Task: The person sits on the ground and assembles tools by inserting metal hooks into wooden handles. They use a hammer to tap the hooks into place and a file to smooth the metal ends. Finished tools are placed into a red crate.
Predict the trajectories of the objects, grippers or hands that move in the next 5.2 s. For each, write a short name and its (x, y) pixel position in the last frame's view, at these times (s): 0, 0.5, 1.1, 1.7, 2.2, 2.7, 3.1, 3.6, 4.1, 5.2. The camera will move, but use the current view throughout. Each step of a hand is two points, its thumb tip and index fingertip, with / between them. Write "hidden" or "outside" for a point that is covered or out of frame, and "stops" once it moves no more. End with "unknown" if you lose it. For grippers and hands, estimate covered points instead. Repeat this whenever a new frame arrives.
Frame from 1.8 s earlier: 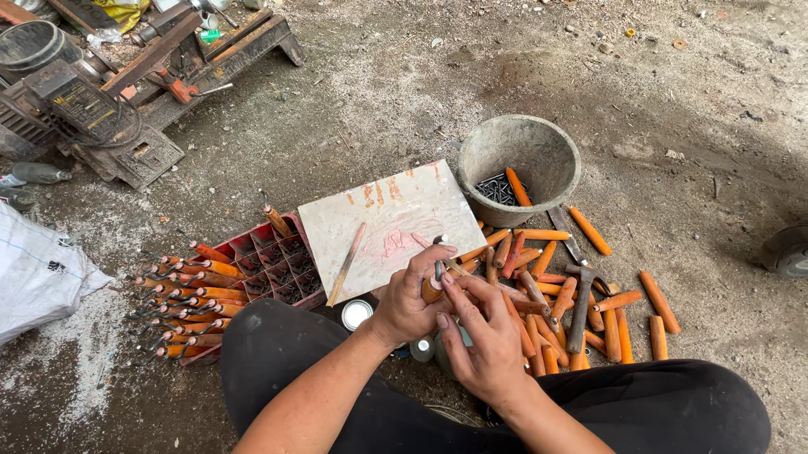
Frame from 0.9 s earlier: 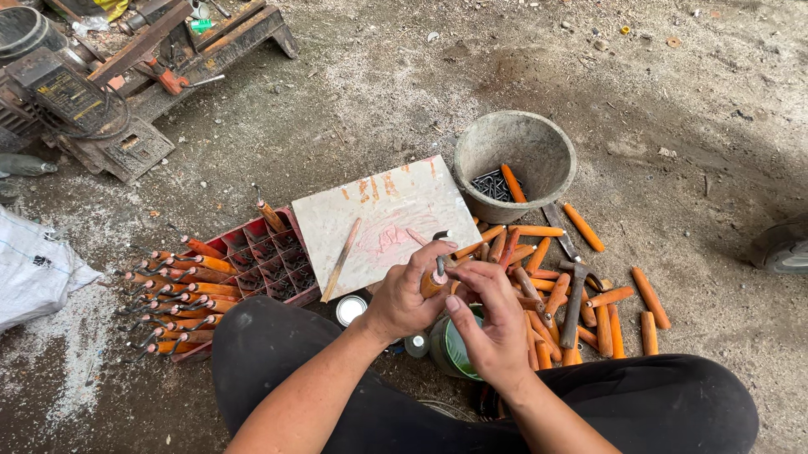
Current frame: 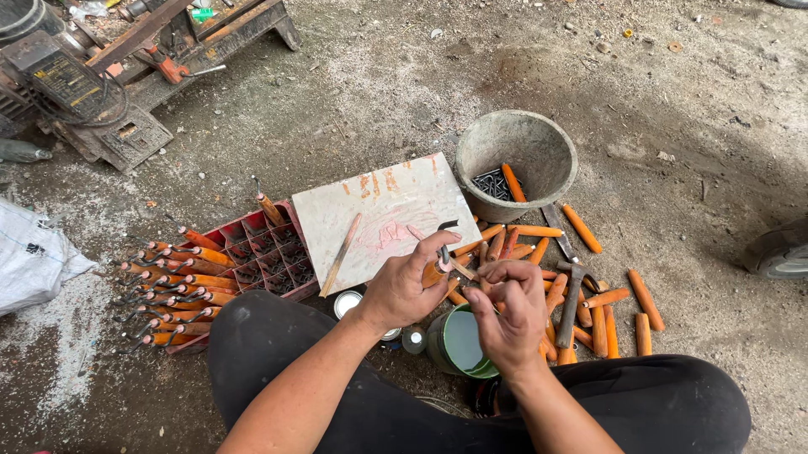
wooden-handled hook tool: (434, 272) (439, 282) (441, 283) (441, 280) (432, 274) (422, 265) (422, 248) (352, 215) (210, 225) (208, 257)
left hand: (448, 283)/(452, 235) (459, 301)/(459, 245) (458, 300)/(463, 247) (460, 300)/(462, 246) (456, 285)/(449, 237) (429, 239)/(383, 187) (386, 216)/(398, 214) (356, 195)/(353, 177) (215, 220)/(197, 210) (210, 261)/(200, 258)
right hand: (465, 286)/(484, 290) (440, 301)/(443, 272) (446, 292)/(454, 271) (445, 297)/(453, 269) (442, 294)/(452, 256) (415, 283)/(405, 281) (409, 272)/(404, 260) (383, 315)/(387, 300) (404, 368)/(409, 356) (426, 385)/(425, 376)

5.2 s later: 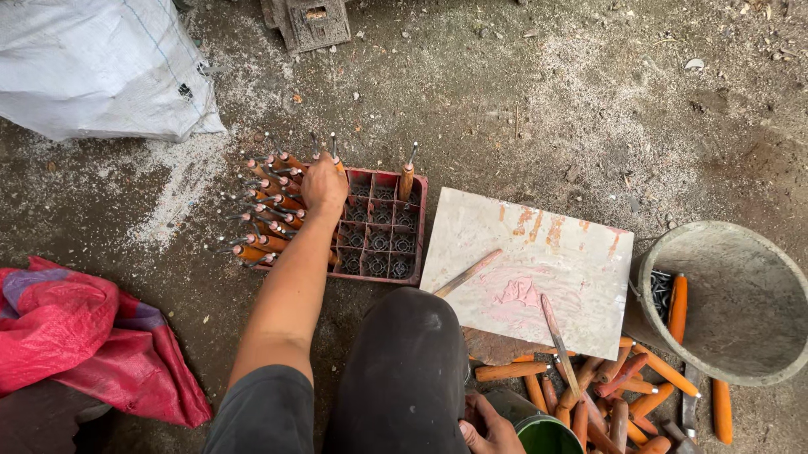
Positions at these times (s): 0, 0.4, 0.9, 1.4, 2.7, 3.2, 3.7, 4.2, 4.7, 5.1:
wooden-handled hook tool: (338, 170) (341, 170) (341, 170) (362, 173) stops
wooden handle with metal ferrule: hidden hidden hidden hidden hidden hidden hidden hidden (631, 434) (590, 404)
left hand: (334, 170)/(327, 162) (340, 171)/(329, 165) (339, 178)/(328, 168) (370, 210)/(355, 193) unknown
right hand: (462, 416)/(460, 398) (463, 410)/(459, 394) (460, 408)/(460, 394) (462, 404)/(461, 390) (621, 397)/(634, 399) (585, 386)/(588, 389) (531, 371)/(542, 362) (536, 367)/(539, 350) (665, 428)/(640, 432) (703, 404)/(714, 411)

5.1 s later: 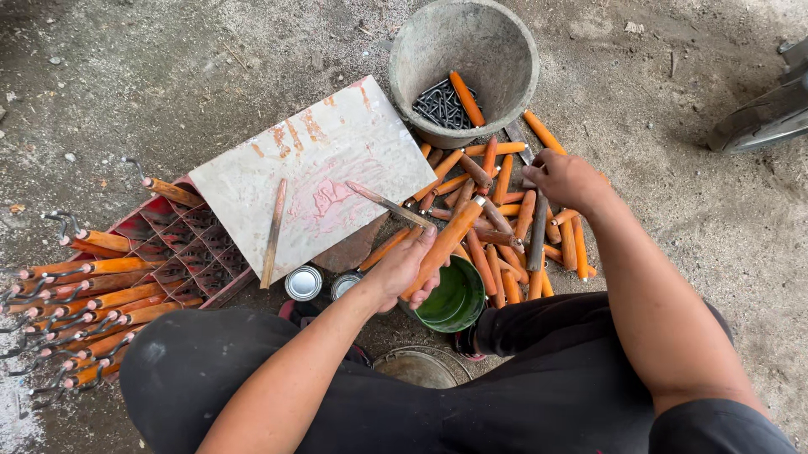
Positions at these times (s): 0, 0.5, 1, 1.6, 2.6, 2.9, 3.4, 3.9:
wooden handle with metal ferrule: (446, 245) (430, 287) (358, 265) (265, 189) (252, 141) (250, 143) stops
bent metal hook: hidden hidden hidden (504, 71) (375, 191) (381, 191) (374, 195) (377, 209)
left hand: (434, 233)/(440, 266) (422, 298)/(407, 291) (331, 242)/(375, 248) (227, 174)/(275, 169) (206, 128)/(264, 119) stops
right hand: (525, 170)/(539, 166) (464, 122)/(468, 118) (434, 143)/(447, 134) (495, 81)/(503, 84) (381, 205)/(390, 197) (384, 203)/(396, 193) (387, 204)/(388, 199) (386, 201)/(384, 212)

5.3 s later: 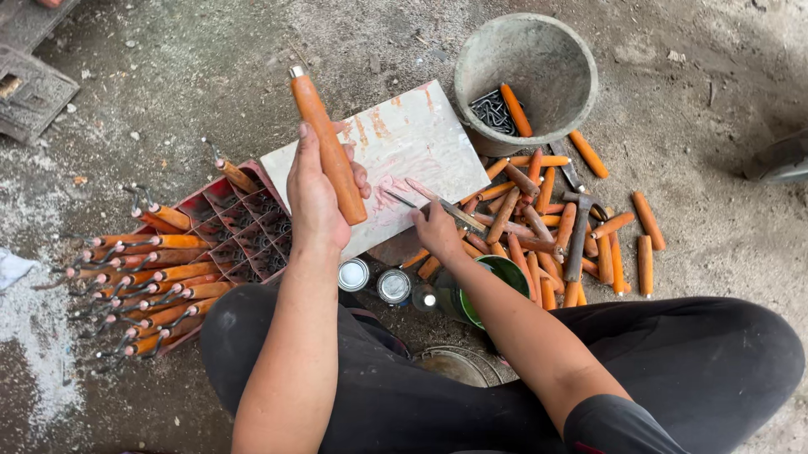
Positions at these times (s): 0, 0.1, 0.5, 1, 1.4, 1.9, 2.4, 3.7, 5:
wooden handle with metal ferrule: (328, 148) (328, 148) (331, 150) (333, 152) (337, 150) (342, 149) (341, 148) (366, 147) (411, 219)
bent metal hook: (407, 202) (405, 202) (400, 198) (397, 201) (392, 200) (396, 208) (402, 196) (461, 175) (463, 210)
left hand: (298, 127)/(339, 127) (298, 129)/(338, 128) (300, 130)/(339, 132) (303, 130)/(342, 130) (308, 128)/(346, 129) (313, 127)/(350, 128) (313, 126)/(349, 128) (378, 167)/(361, 150) (417, 236)/(405, 219)
right hand: (415, 212)/(422, 217) (412, 211)/(422, 209) (404, 207)/(409, 206) (413, 200)/(418, 198) (405, 205)/(410, 205) (411, 210)/(415, 213) (415, 200)/(422, 199) (479, 192)/(474, 209) (476, 228)/(485, 223)

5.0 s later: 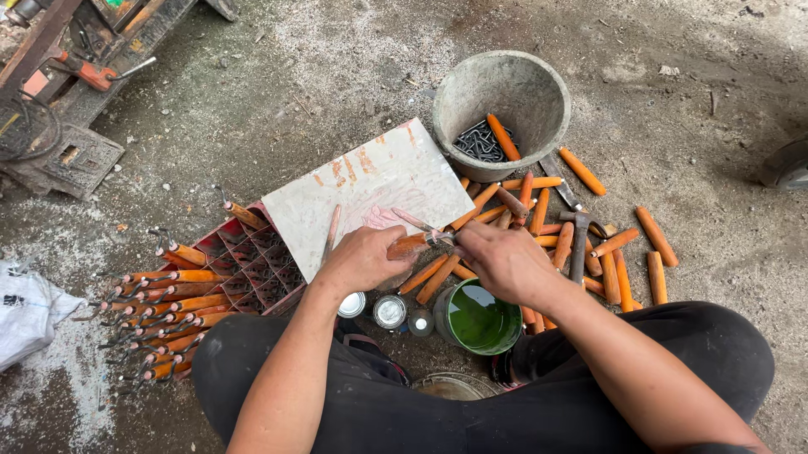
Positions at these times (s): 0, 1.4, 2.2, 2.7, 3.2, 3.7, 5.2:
wooden handle with metal ferrule: (404, 247) (386, 226) (386, 223) (382, 230) (406, 256) (393, 266) (340, 225)
bent metal hook: (447, 236) (442, 220) (440, 220) (455, 215) (440, 253) (423, 257) (407, 234)
left hand: (410, 263)/(400, 247) (401, 239)/(391, 220) (410, 232)/(401, 219) (395, 242)/(387, 223) (416, 273)/(406, 254) (401, 283)/(385, 271) (349, 235)/(330, 231)
right hand: (460, 252)/(469, 248) (463, 236)/(465, 253) (460, 243)/(458, 258) (479, 237)/(484, 240) (450, 270)/(462, 264) (432, 274)/(441, 268) (424, 243)/(429, 256)

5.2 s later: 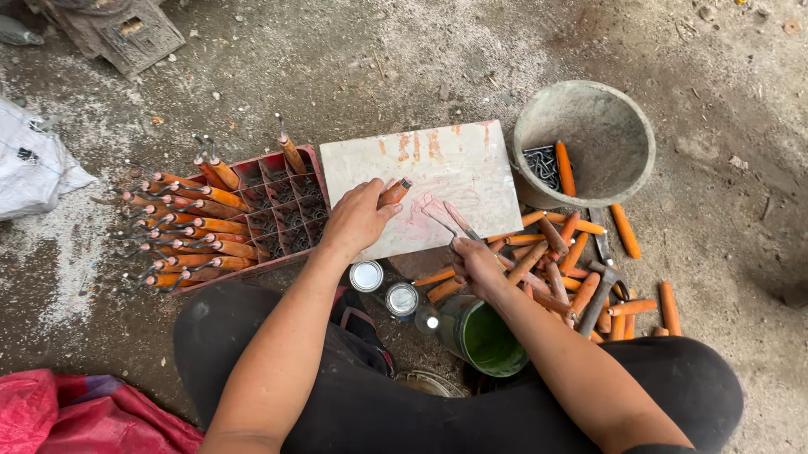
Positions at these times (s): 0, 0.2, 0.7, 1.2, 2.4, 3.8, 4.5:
wooden handle with metal ferrule: (391, 195) (396, 198) (402, 193) (446, 198) (447, 243) (429, 226) (430, 218)
bent metal hook: (443, 226) (437, 234) (458, 204) (486, 207) (499, 245) (529, 217) (487, 221)
left hand: (397, 208)/(379, 197) (402, 210)/(387, 187) (410, 207)/(399, 192) (456, 213)/(444, 196) (448, 239)/(456, 245) (433, 221)/(447, 216) (434, 211)/(450, 209)
right hand: (455, 240)/(457, 255) (448, 243)/(448, 255) (471, 220)/(470, 238) (496, 227)/(491, 244) (518, 265)/(524, 257) (555, 241)/(558, 246) (504, 242)/(505, 264)

